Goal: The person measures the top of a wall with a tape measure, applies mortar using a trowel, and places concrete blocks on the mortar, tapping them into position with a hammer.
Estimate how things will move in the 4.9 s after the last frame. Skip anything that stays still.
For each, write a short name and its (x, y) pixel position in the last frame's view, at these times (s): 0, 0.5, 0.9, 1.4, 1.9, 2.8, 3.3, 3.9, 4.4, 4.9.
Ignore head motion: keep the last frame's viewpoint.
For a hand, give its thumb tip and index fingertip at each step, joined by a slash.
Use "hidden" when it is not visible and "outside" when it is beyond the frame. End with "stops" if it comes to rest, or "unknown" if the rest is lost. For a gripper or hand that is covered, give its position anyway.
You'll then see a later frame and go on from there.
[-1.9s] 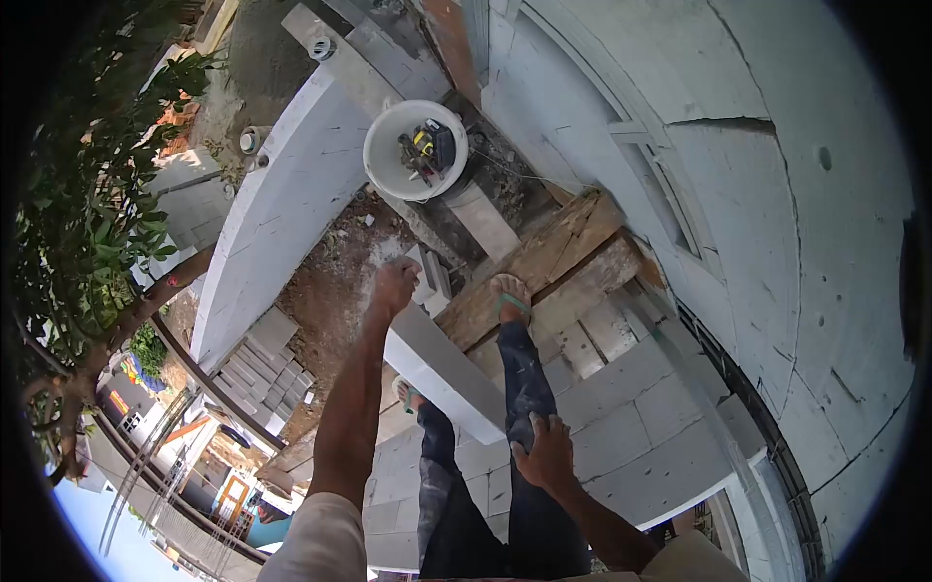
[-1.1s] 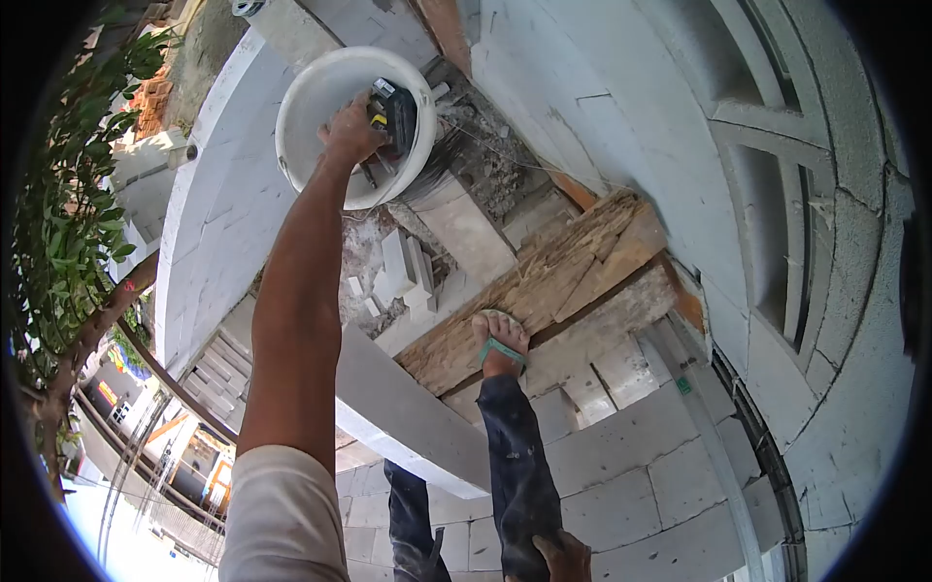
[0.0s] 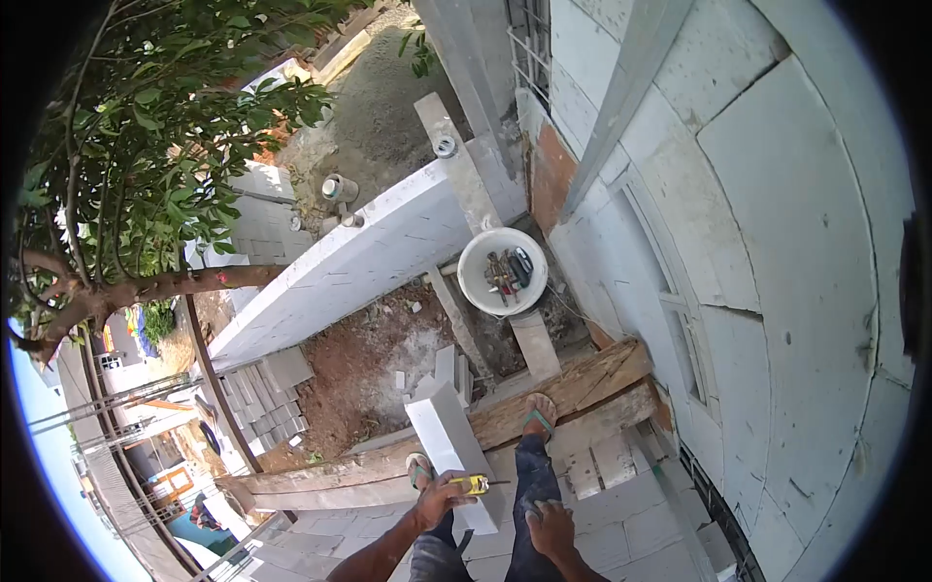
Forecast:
yellow and black tape measure: (469, 486) outside outside outside outside outside (240, 575) (247, 561) (255, 558) (255, 558)
left hand: (463, 482)/(471, 475) outside outside outside outside outside (245, 568)/(252, 570) (250, 555)/(256, 560) stops
right hand: (526, 518)/(537, 503) outside outside outside (236, 580)/(240, 577) (215, 551)/(217, 546) (211, 542)/(213, 535) (204, 536)/(208, 532) stops

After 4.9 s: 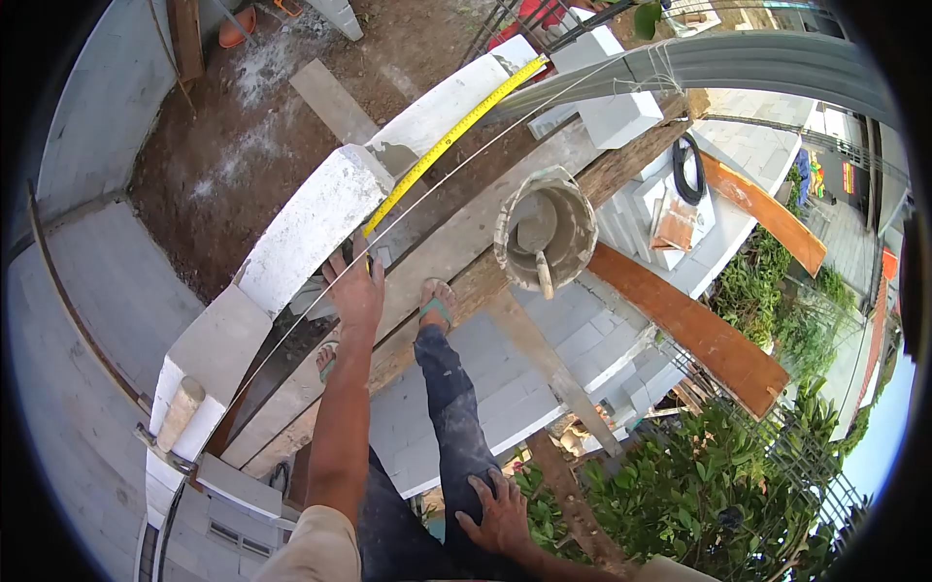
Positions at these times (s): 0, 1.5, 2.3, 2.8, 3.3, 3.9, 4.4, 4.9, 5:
yellow and black tape measure: (360, 255) (352, 284) (295, 287) (296, 287) (304, 280) (303, 287) (245, 404) stops
left hand: (377, 264)/(356, 234) (370, 293)/(347, 255) (319, 302)/(300, 257) (317, 300)/(298, 257) (324, 293)/(304, 250) (325, 310)/(303, 267) (274, 410)/(250, 383) (274, 398)/(251, 371) (274, 398)/(251, 371)
right hand: (460, 515)/(474, 477) (461, 516)/(476, 480) (393, 202)/(411, 193) (388, 185)/(387, 188) (378, 182)/(384, 190) (376, 191)/(391, 190) (372, 189)/(386, 185) (383, 186)/(378, 188) (381, 188)/(378, 188)

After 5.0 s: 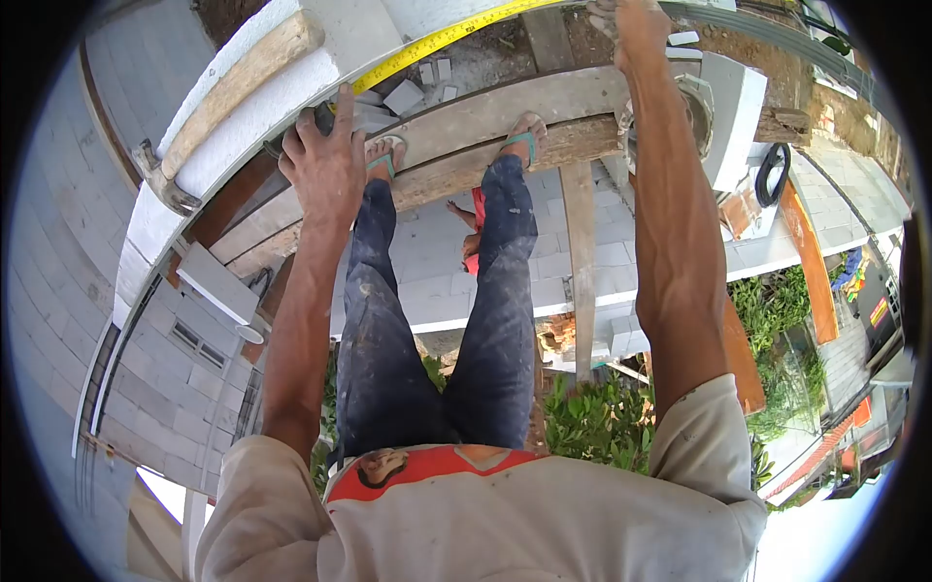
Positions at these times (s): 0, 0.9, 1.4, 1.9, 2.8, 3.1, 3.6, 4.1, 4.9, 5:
yellow and black tape measure: (326, 119) (326, 116) (323, 119) (364, 235) (360, 232) (394, 184) hidden hidden hidden hidden
left hand: (358, 135)/(347, 91) (356, 135)/(346, 91) (354, 140)/(343, 90) (390, 245)/(375, 186) (393, 232)/(355, 201) (406, 192)/(378, 167) (404, 151)/(385, 140) (405, 155)/(391, 144) (424, 95)/(421, 90) (443, 81)/(441, 77)
right hand: outside outside outside (575, 53)/(577, 44) (552, 224)/(553, 204) (601, 145)/(593, 128) (652, 147)/(661, 154) (668, 153)/(672, 157) (651, 178)/(658, 174) (655, 183)/(660, 179)

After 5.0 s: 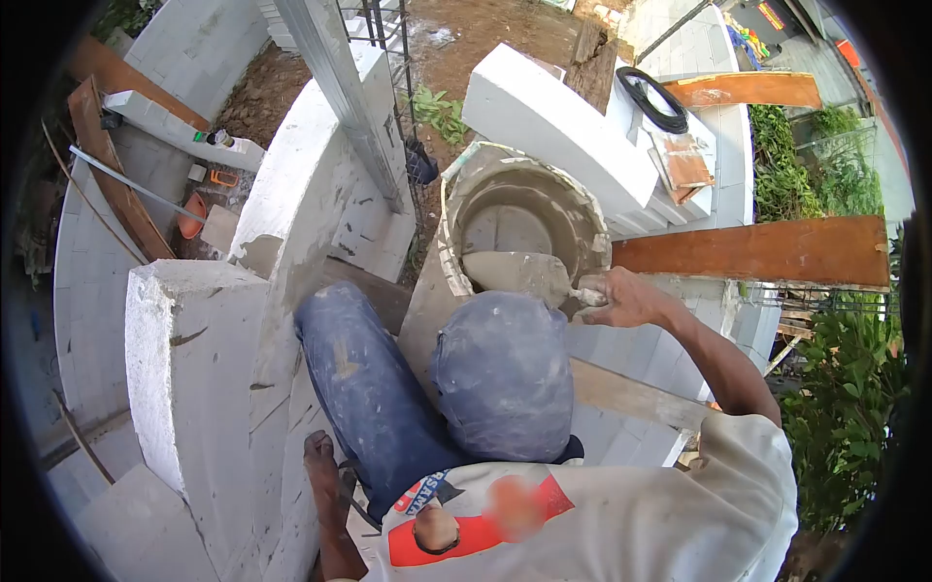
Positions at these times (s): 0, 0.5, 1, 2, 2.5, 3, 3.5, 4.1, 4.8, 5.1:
trowel with wooden handle: (532, 279) (407, 220) (303, 141) (534, 262) (538, 281) (439, 77) (327, 65) (527, 104) (535, 267) (501, 157)
left hand: (326, 440)/(325, 434) (309, 398)/(329, 390) (309, 424)/(278, 401) (324, 372)/(332, 359) (345, 361)/(338, 335) (347, 355)/(334, 339) (346, 363)/(329, 343) (362, 338)/(348, 322) (371, 321)/(361, 300) (371, 320)/(360, 300)
right hand: (579, 322)/(583, 304) (471, 266)/(462, 246) (363, 175)/(347, 141) (563, 257)/(573, 252) (580, 306)/(581, 290) (500, 106)/(499, 101) (421, 52)/(393, 35) (587, 141)/(584, 127) (580, 290)/(586, 279) (552, 198)/(550, 196)

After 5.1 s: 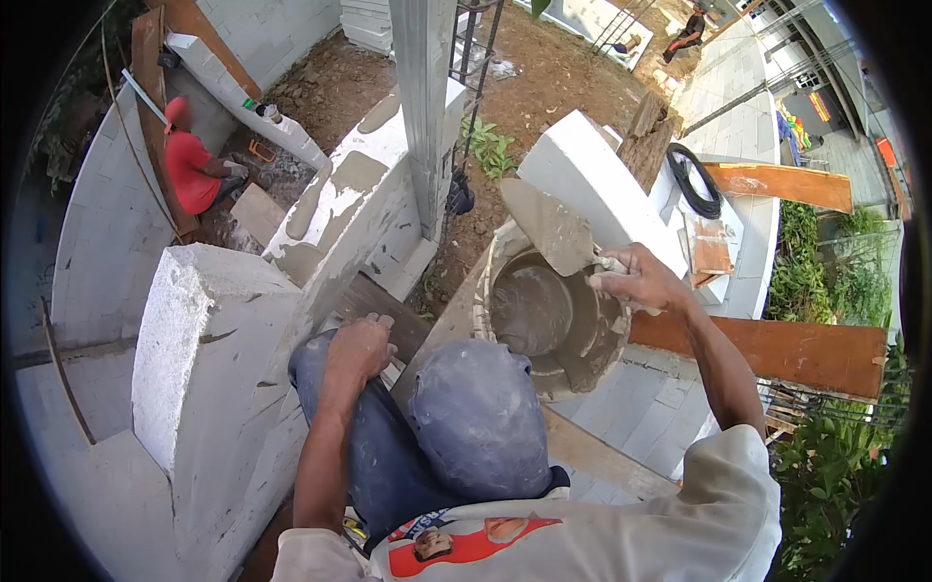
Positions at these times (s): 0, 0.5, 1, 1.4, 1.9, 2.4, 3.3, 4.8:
trowel with wooden handle: (558, 233) (476, 88) (477, 93) (613, 106) (546, 311) (552, 328) (285, 263) (564, 349)
left hand: (391, 350)/(384, 327) (388, 354)/(376, 334) (392, 347)/(381, 328) (402, 344)/(392, 324) (414, 340)/(408, 324) (413, 339)/(407, 321) (376, 380)/(368, 359) (400, 352)/(399, 322)
right hand: (595, 285)/(592, 279) (513, 100)/(510, 80) (536, 94)/(519, 78) (644, 153)/(648, 140) (571, 342)/(577, 339) (575, 382)/(581, 380) (327, 356)/(344, 333) (602, 351)/(619, 335)

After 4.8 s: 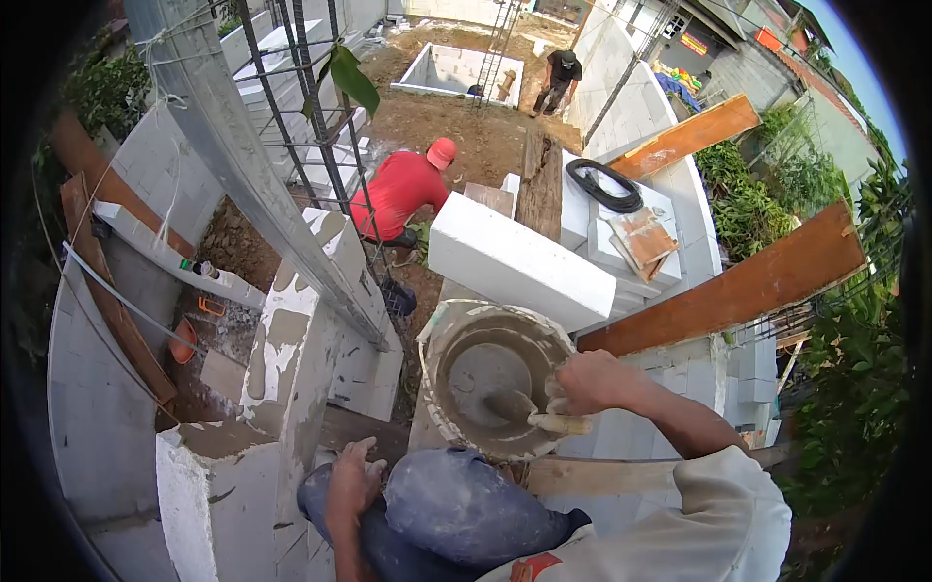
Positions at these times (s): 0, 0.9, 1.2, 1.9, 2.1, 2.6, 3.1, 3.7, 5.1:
white concrete block: (521, 262) (590, 220) (738, 288) hidden hidden hidden (73, 149) (205, 198) (260, 295)
left hand: (382, 465)/(372, 440) (389, 473)/(370, 444) outside/(544, 504) unknown
right hand: (553, 398)/(565, 377) (616, 264)/(607, 176) (895, 348)/(798, 173) unknown

